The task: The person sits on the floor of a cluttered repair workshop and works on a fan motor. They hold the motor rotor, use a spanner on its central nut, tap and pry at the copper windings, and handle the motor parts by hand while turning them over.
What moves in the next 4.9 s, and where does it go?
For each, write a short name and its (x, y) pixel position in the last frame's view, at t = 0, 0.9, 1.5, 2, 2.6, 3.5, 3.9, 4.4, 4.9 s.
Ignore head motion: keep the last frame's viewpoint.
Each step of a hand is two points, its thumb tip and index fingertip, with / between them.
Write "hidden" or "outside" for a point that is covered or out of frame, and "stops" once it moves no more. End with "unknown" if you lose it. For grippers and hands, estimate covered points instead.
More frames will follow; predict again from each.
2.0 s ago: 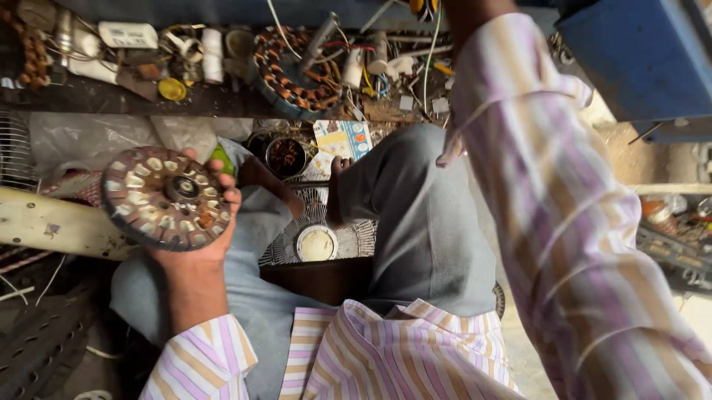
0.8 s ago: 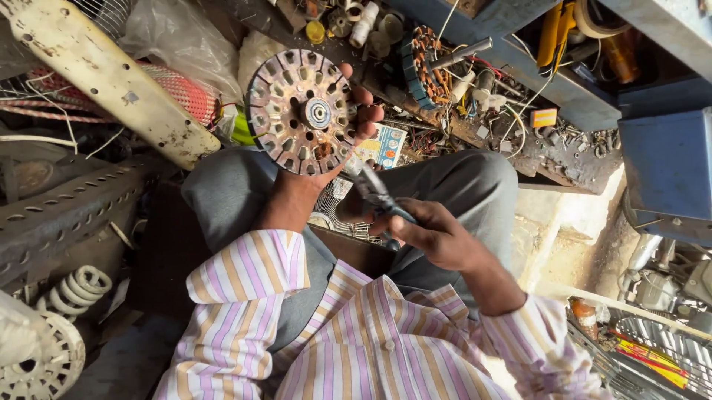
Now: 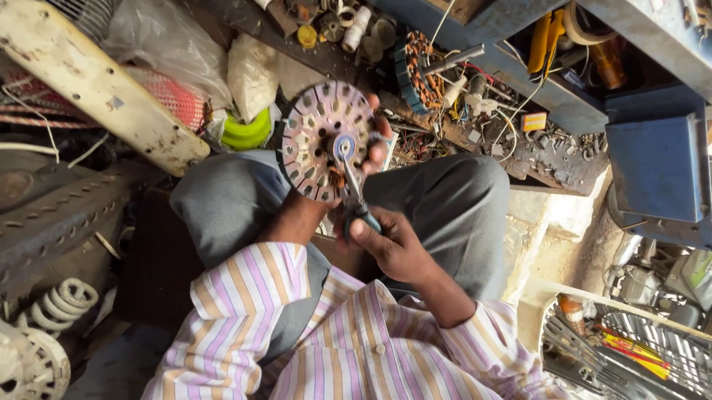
round slotted fan motor rotor with shaft: (328, 141) (367, 139) (250, 107) (259, 93) (163, 152) (254, 261) (159, 120) (203, 130) (323, 155)
pliers with teal handles: (355, 200) (381, 193) (355, 165) (359, 132) (249, 106) (345, 218) (236, 83) (272, 127) (442, 199)
left hand: (310, 107)/(373, 101) (348, 101)/(365, 93) (221, 87)/(246, 76) (232, 80)/(286, 69) (192, 78)/(212, 74) (301, 106)/(305, 113) (161, 97)/(196, 79) (187, 108)/(240, 89) (325, 127)/(377, 137)
right hand: (360, 224)/(338, 228) (377, 199)/(382, 220) (357, 180)/(363, 176) (356, 152)/(357, 168) (315, 129)/(316, 127) (328, 123)/(336, 121) (341, 143)/(347, 143) (338, 137)/(320, 141) (405, 212)/(424, 189)

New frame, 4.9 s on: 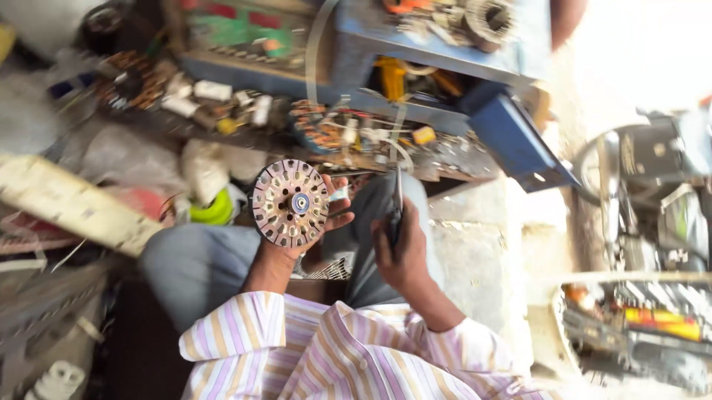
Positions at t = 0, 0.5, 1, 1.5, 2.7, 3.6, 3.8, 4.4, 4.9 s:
round slotted fan motor rotor with shaft: (290, 203) (314, 213) (314, 260) (354, 271) (249, 277) (267, 269) stops
pliers with teal handles: (396, 209) (539, 116) hidden hidden hidden hidden hidden hidden hidden
left hand: (286, 181)/(330, 176) (307, 189)/(350, 191) (303, 235)/(342, 241) (337, 224)/(366, 271) (254, 270)/(239, 257) (260, 263)/(254, 257) (272, 265)/(263, 253) (277, 268)/(271, 258) (269, 267)/(261, 266)
right hand: (370, 229)/(380, 205) (520, 120)/(534, 118) unknown

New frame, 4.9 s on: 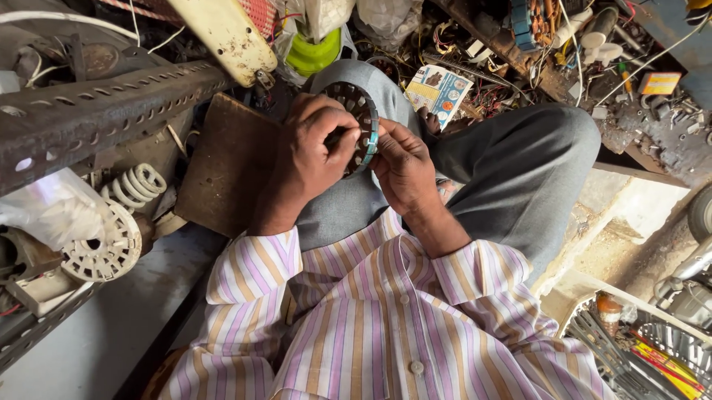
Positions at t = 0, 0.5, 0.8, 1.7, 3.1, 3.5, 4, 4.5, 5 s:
left hand: (355, 128)/(350, 123) (374, 163)/(369, 125) (376, 174)/(369, 117) (385, 150)/(361, 98) (389, 155)/(359, 108) (392, 158)/(365, 107) (385, 157)/(371, 112) (387, 158)/(372, 114) (390, 158)/(368, 125)
right hand: (381, 133)/(368, 120) (390, 129)/(381, 121) (396, 127)/(378, 126) (386, 103)/(375, 98) (389, 113)/(375, 106) (384, 117)/(380, 101) (396, 107)/(373, 106) (393, 107)/(376, 111) (395, 130)/(383, 120)

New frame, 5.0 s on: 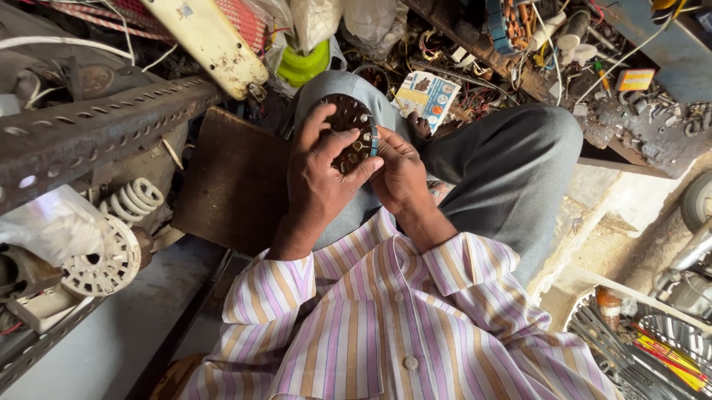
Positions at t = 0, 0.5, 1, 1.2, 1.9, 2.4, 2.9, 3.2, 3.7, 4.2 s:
left hand: (379, 163)/(355, 132) (372, 161)/(349, 120) (380, 165)/(366, 130) (380, 166)/(367, 135) (383, 166)/(364, 123) (371, 164)/(366, 117) (378, 158)/(368, 112) (381, 162)/(367, 109) (385, 163)/(371, 133) (383, 163)/(358, 118)
right hand: (381, 135)/(369, 126) (499, 168)/(484, 164) (685, 296)/(700, 281) (501, 189)/(498, 171) (392, 133)/(384, 130) (385, 117)/(369, 119) (386, 117)/(374, 113) (384, 108)/(376, 110) (391, 133)/(375, 120) (378, 124)/(366, 117)

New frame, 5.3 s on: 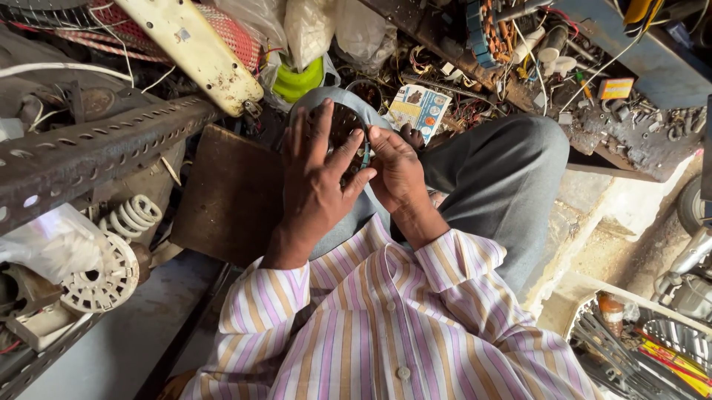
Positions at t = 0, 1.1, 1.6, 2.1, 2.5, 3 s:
round slotted fan motor rotor with shaft: (337, 144) (331, 143) (323, 124) (325, 128) (317, 133) (319, 135)
left hand: (373, 174)/(360, 131) (366, 168)/(355, 124) (354, 159)/(329, 126) (345, 174)/(316, 117) (353, 168)/(310, 121) (318, 128)/(311, 130)
right hand: (378, 131)/(366, 130) (372, 139)/(359, 131) (358, 132)/(346, 117) (350, 122)/(337, 112) (352, 116)/(339, 108) (354, 131)/(341, 129)

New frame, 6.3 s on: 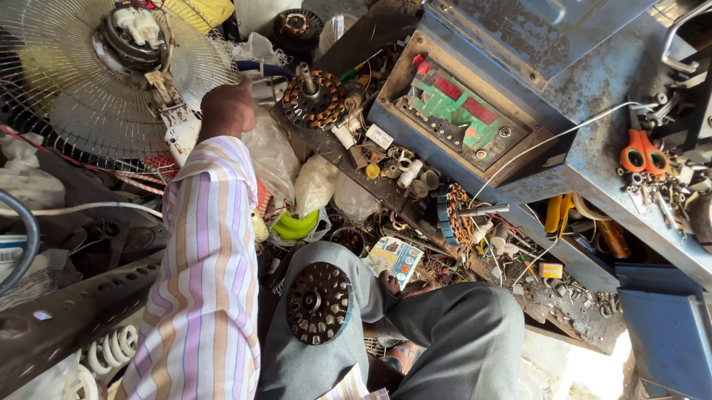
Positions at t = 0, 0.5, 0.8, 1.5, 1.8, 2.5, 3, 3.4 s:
round slotted fan motor rotor with shaft: (319, 303) (319, 303) (319, 303) (319, 303) (330, 319) (299, 300) (308, 285) (304, 281)
left hand: (243, 121)/(241, 74) (233, 109)/(221, 57) (178, 34)/outside (359, 350)/(375, 322) (351, 347)/(358, 334) (331, 352)/(337, 329) (322, 324)/(330, 306) (324, 329)/(326, 305)

